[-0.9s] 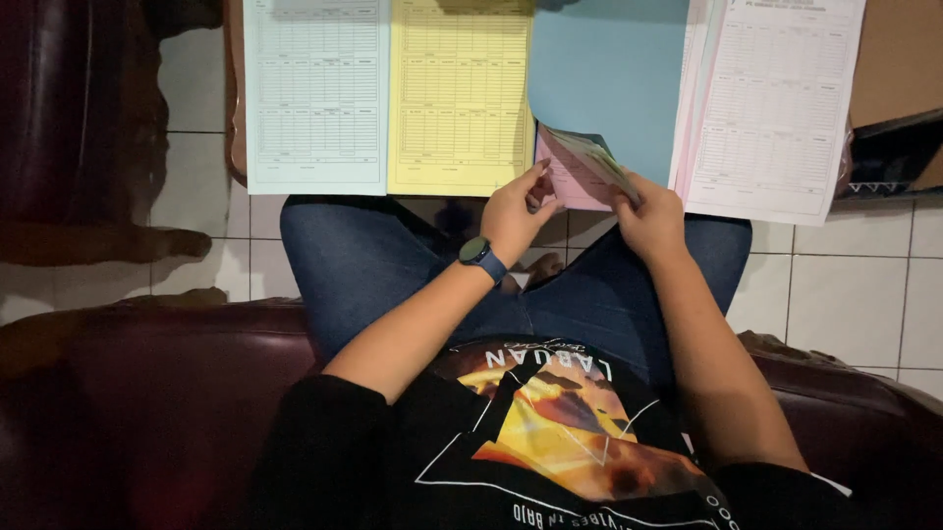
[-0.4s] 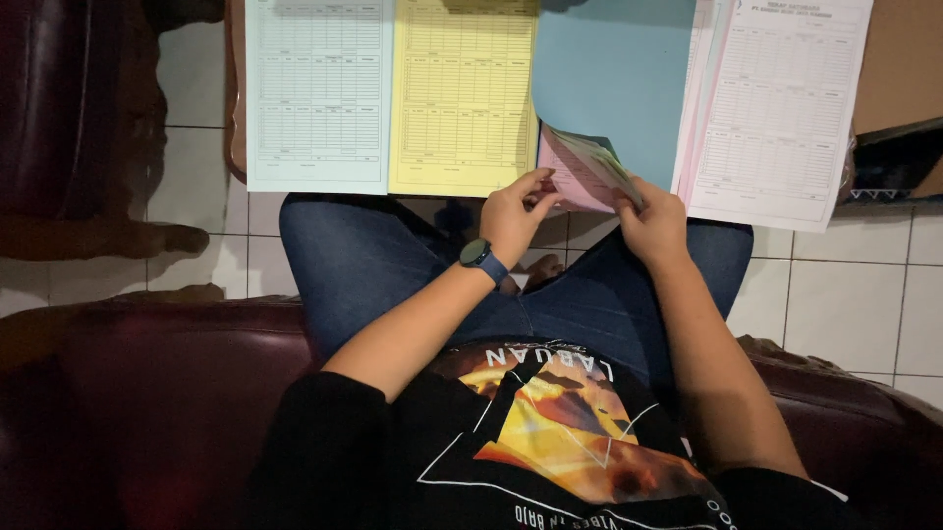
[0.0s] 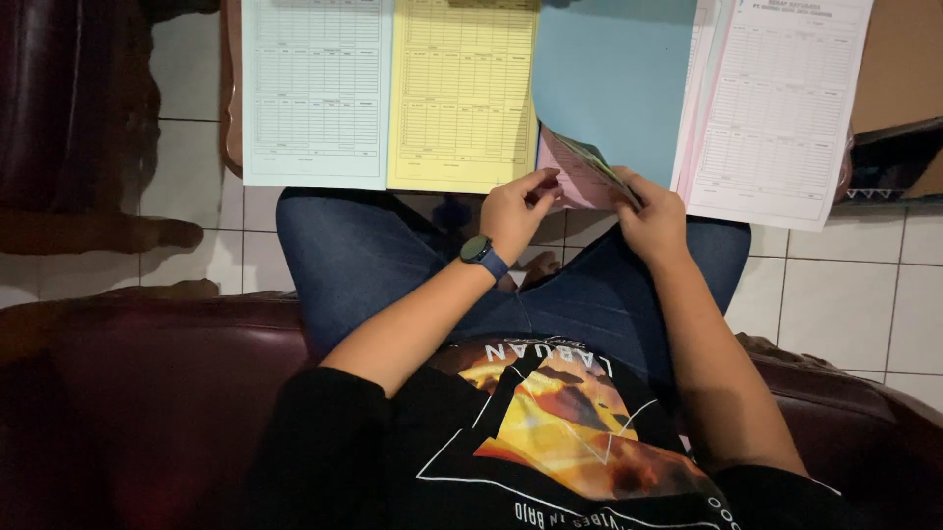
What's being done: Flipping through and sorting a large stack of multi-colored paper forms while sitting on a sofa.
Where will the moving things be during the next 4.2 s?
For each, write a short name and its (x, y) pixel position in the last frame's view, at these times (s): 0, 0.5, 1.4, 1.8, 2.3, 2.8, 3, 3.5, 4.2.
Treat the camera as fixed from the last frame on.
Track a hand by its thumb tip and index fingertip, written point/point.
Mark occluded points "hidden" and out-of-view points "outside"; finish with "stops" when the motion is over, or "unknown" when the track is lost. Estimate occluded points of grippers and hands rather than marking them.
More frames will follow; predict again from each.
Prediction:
stack of forms with blue cover: (614, 88) (615, 95) (614, 97) (624, 88) (447, 72) (435, 71) (440, 61) (300, 57) (288, 56)
yellow form sheet: (463, 88) (463, 88) (463, 88) (463, 88) (433, 172) (400, 154) (422, 119) hidden hidden
left hand: (557, 194)/(550, 170) (555, 190)/(550, 179) (545, 197)/(539, 194) (493, 156)/(495, 146) (422, 198)/(403, 183) (406, 166)/(397, 183) (350, 142)/(344, 137) (275, 174)/(261, 183) (244, 159)/(243, 161)
right hand: (618, 202)/(611, 176) (604, 206)/(605, 172) (605, 206)/(609, 175) (643, 198)/(629, 165) (478, 164)/(463, 154) (456, 186)/(440, 156) (484, 160)/(461, 129) (334, 156)/(321, 148) (306, 166)/(298, 140)

